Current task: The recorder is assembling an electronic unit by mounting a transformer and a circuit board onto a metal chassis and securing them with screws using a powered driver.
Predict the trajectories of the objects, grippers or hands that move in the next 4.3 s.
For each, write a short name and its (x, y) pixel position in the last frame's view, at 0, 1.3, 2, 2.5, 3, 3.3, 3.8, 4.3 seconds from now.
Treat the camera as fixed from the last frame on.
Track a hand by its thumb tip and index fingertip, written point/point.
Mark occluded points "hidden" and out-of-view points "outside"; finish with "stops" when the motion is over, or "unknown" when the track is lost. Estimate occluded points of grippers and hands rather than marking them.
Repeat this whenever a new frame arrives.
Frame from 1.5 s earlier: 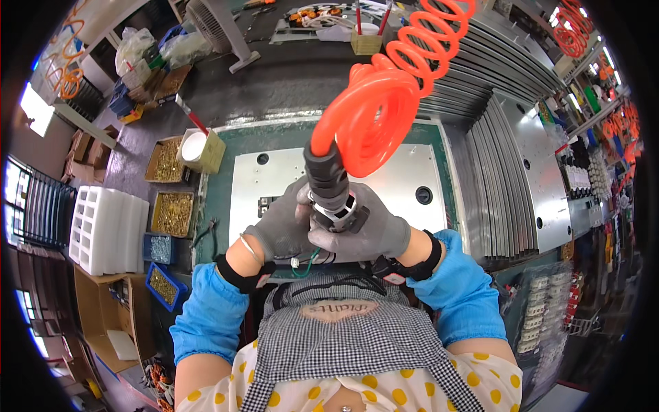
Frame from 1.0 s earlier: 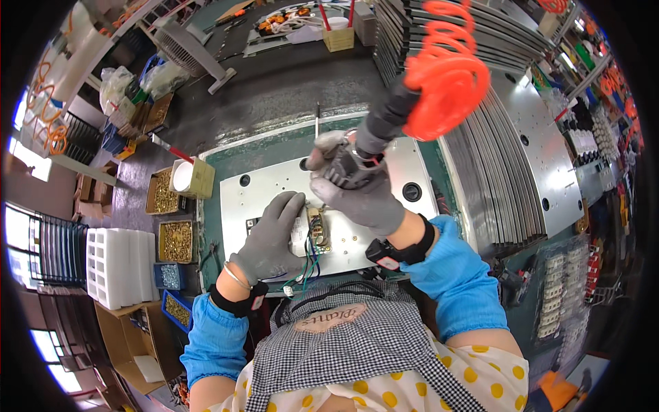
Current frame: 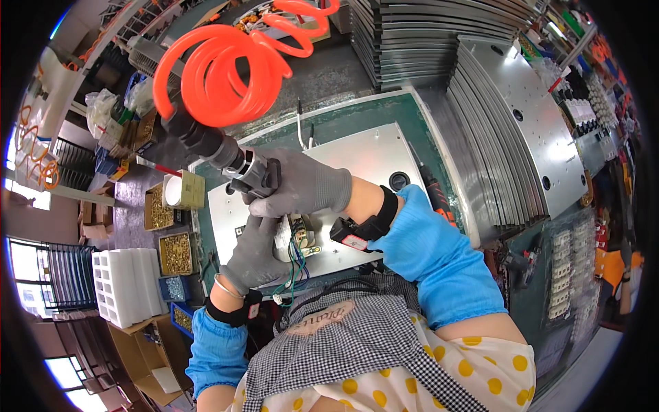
pneumatic screwdriver with orange coiled hose: (247, 170) (255, 170) (253, 175) (258, 174) (224, 148) (227, 170) (231, 175) (228, 183)
left hand: (298, 265)/(281, 205) (300, 261)/(285, 203) (295, 262)/(285, 203) (300, 263)/(281, 203) (273, 273)/(257, 244) (274, 269)/(261, 240) (271, 272)/(259, 241) (279, 272)/(260, 242)
right hand: (257, 214)/(234, 182) (260, 210)/(237, 167) (259, 213)/(238, 174) (261, 211)/(242, 175) (221, 178)/(199, 123) (230, 196)/(211, 156) (234, 203)/(218, 162) (229, 215)/(217, 176)

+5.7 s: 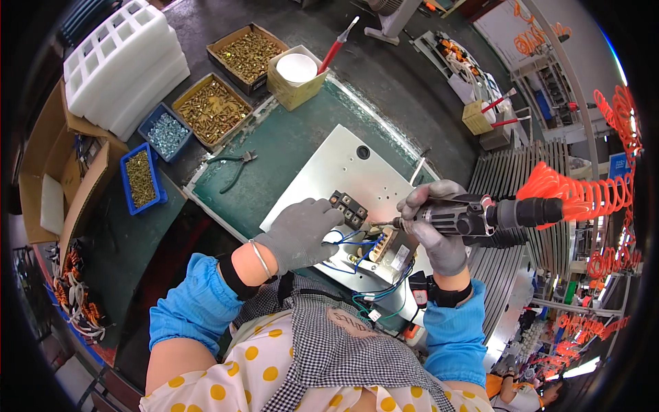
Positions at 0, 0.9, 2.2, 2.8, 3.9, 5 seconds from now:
pneumatic screwdriver with orange coiled hose: (458, 217) (525, 293) (432, 288) (426, 280) (535, 303) (441, 291)
left hand: (332, 247)/(338, 221) (332, 261)/(339, 223) (322, 232)/(337, 221) (321, 231)/(337, 219) (315, 222)/(320, 215) (308, 212)/(312, 206)
right hand: (415, 228)/(434, 190) (487, 294)/(526, 246) (382, 282)/(412, 250) (373, 280)/(400, 248) (503, 289)/(531, 271) (430, 286)/(443, 276)

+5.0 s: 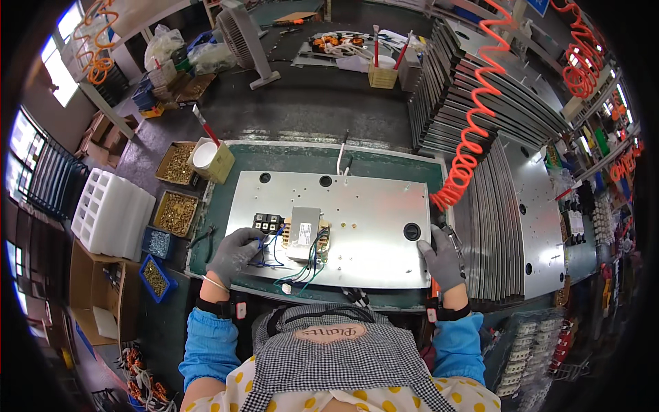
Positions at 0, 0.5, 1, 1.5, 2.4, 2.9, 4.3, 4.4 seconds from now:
left hand: (257, 243)/(262, 237) (253, 234)/(253, 238) (259, 236)/(262, 240) (259, 260)/(251, 244) outside outside outside outside
right hand: (420, 245)/(432, 227) (412, 246)/(420, 235) (409, 328)/(419, 322) (395, 319)/(398, 308) (260, 392)/(250, 386) outside (170, 407)/(170, 404) (170, 402)/(170, 399)

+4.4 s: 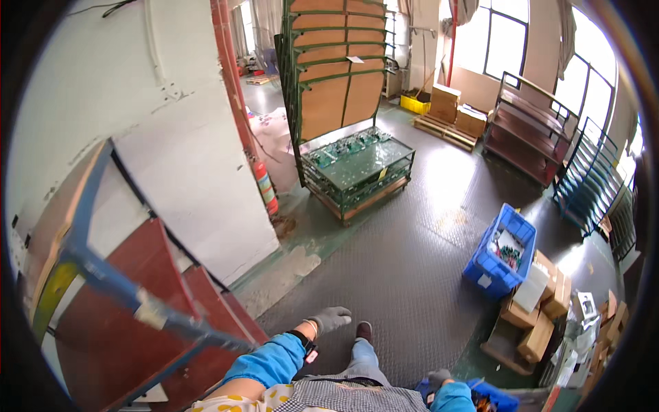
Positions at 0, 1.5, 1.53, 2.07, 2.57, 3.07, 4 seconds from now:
green circuit board: (322, 159) (312, 145) (312, 146) (311, 133) (313, 131) (316, 134) hidden
green circuit board: (343, 148) (343, 148) (343, 148) (343, 148) (343, 154) (339, 157) (340, 173)
green circuit board: (360, 141) (360, 141) (360, 141) (360, 141) (360, 141) (360, 141) (357, 158)
left hand: (346, 317)/(345, 311) (329, 205)/(331, 207) (333, 205)/(335, 207) (338, 172)/(337, 174) (346, 180)/(345, 183) (348, 181)/(336, 183) (346, 188)/(346, 192)
right hand: (428, 380)/(430, 378) (327, 171)/(330, 170) (327, 172)/(330, 171) (345, 173)/(346, 174) (355, 163)/(353, 158) (357, 166)/(355, 164) (358, 167)/(357, 164)

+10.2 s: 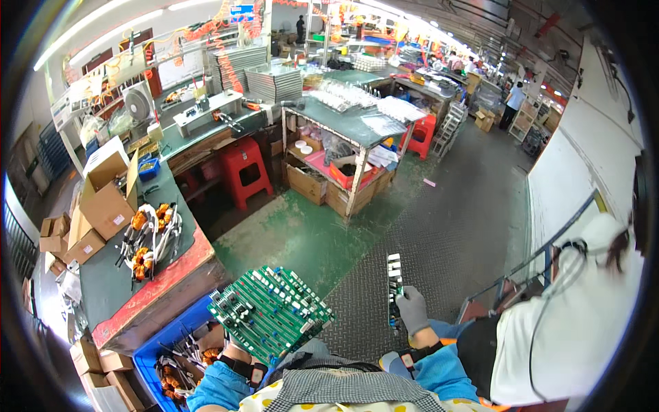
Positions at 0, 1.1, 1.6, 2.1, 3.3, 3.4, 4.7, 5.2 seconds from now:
green circuit board: hidden hidden hidden (301, 120) (296, 113) (292, 110) (260, 105) (264, 107)
green circuit board: hidden hidden hidden (307, 115) (312, 100) (319, 108) (336, 125) (336, 125)
green circuit board: hidden hidden hidden (297, 90) (329, 95) stops
green circuit board: (395, 293) (370, 148) (370, 140) (355, 114) stops
right hand: (399, 297)/(398, 291) (364, 148)/(369, 149) (365, 142)/(370, 142) (300, 101)/(302, 96) (310, 103)/(311, 101) (314, 111)/(316, 109) (293, 122)/(292, 116) (286, 113)/(284, 108)

